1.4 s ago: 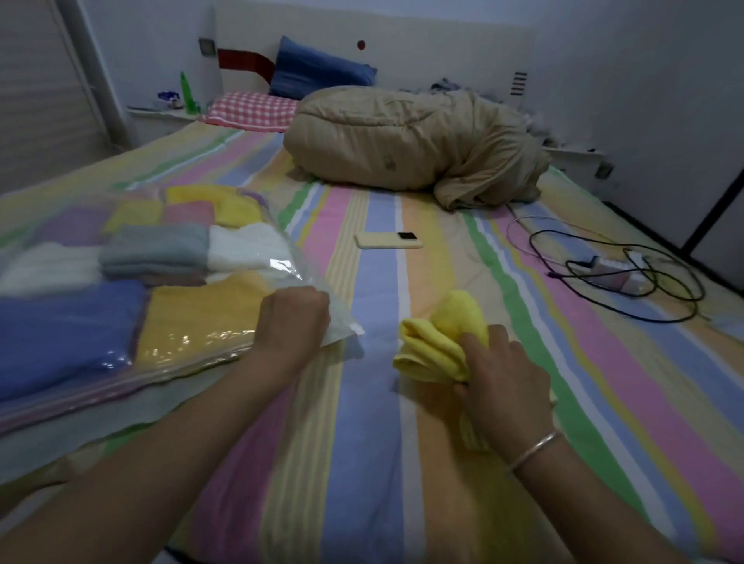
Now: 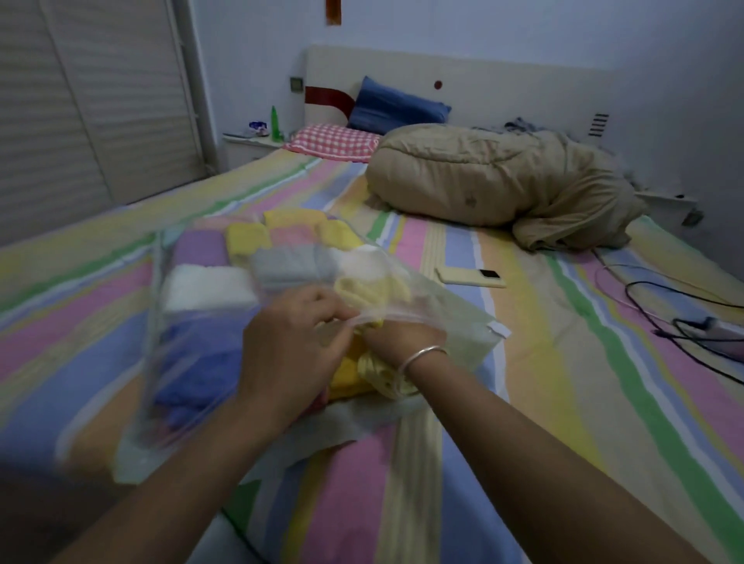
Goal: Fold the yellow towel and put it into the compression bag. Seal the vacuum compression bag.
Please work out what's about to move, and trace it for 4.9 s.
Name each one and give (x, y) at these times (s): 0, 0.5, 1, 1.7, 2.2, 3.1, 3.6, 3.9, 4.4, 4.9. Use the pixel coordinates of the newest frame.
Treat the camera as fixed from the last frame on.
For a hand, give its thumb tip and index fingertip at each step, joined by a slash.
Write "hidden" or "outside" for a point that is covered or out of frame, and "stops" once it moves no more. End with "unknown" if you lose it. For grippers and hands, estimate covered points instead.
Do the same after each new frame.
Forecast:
yellow towel: (378, 320) (349, 313) (363, 321) (346, 363) stops
clear compression bag of folded towels: (285, 320) (277, 317) (285, 317) (302, 321) (303, 320) (307, 335) stops
small white sealing clip: (499, 329) (499, 329) (499, 329) (524, 341) (539, 375) (578, 468) (565, 457) (554, 449) (532, 456) (447, 465)
left hand: (354, 318)/(354, 314) (382, 373)/(393, 359) (375, 361)/(351, 346) (446, 416)/(461, 392) (389, 419)/(387, 375) (498, 429)/(520, 480) (491, 427)/(515, 475) (489, 424)/(513, 468) (459, 429)/(473, 462) (386, 430)/(392, 464)
right hand: (354, 321)/(374, 319) (346, 291)/(364, 300) (401, 321)/(400, 289) (512, 377)/(498, 352) (485, 349)/(482, 356) (501, 421)/(511, 460) (492, 425)/(504, 453) (493, 426)/(504, 456) (498, 426)/(522, 458) (501, 426)/(520, 458)

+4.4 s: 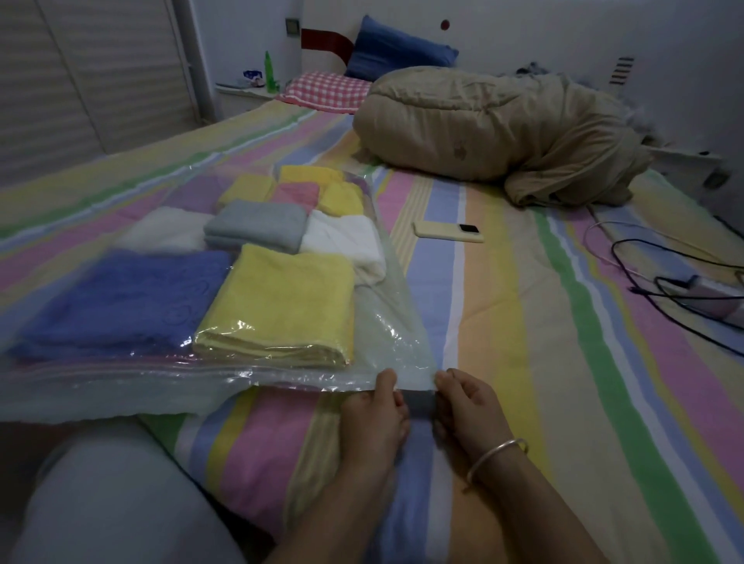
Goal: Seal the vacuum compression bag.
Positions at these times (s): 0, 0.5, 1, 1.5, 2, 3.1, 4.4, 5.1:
clear compression bag of folded towels: (238, 271) (234, 273) (232, 273) (229, 273) (228, 274) (213, 275) (208, 277) (190, 276)
small white sealing clip: (387, 379) (305, 380) (305, 384) (298, 380) (177, 386) (50, 392) outside outside
left hand: (393, 372)/(397, 402) (318, 371)/(316, 401) (320, 371)/(336, 397) (316, 369)/(331, 401) (211, 368)/(193, 402) (105, 373)/(73, 415) outside (133, 385)/(141, 421)
right hand: (436, 372)/(451, 401) (439, 372)/(449, 401) (321, 369)/(309, 403) (327, 375)/(320, 406) (339, 376)/(345, 405) (169, 376)/(164, 396) (178, 384)/(175, 401) (136, 396)/(140, 442)

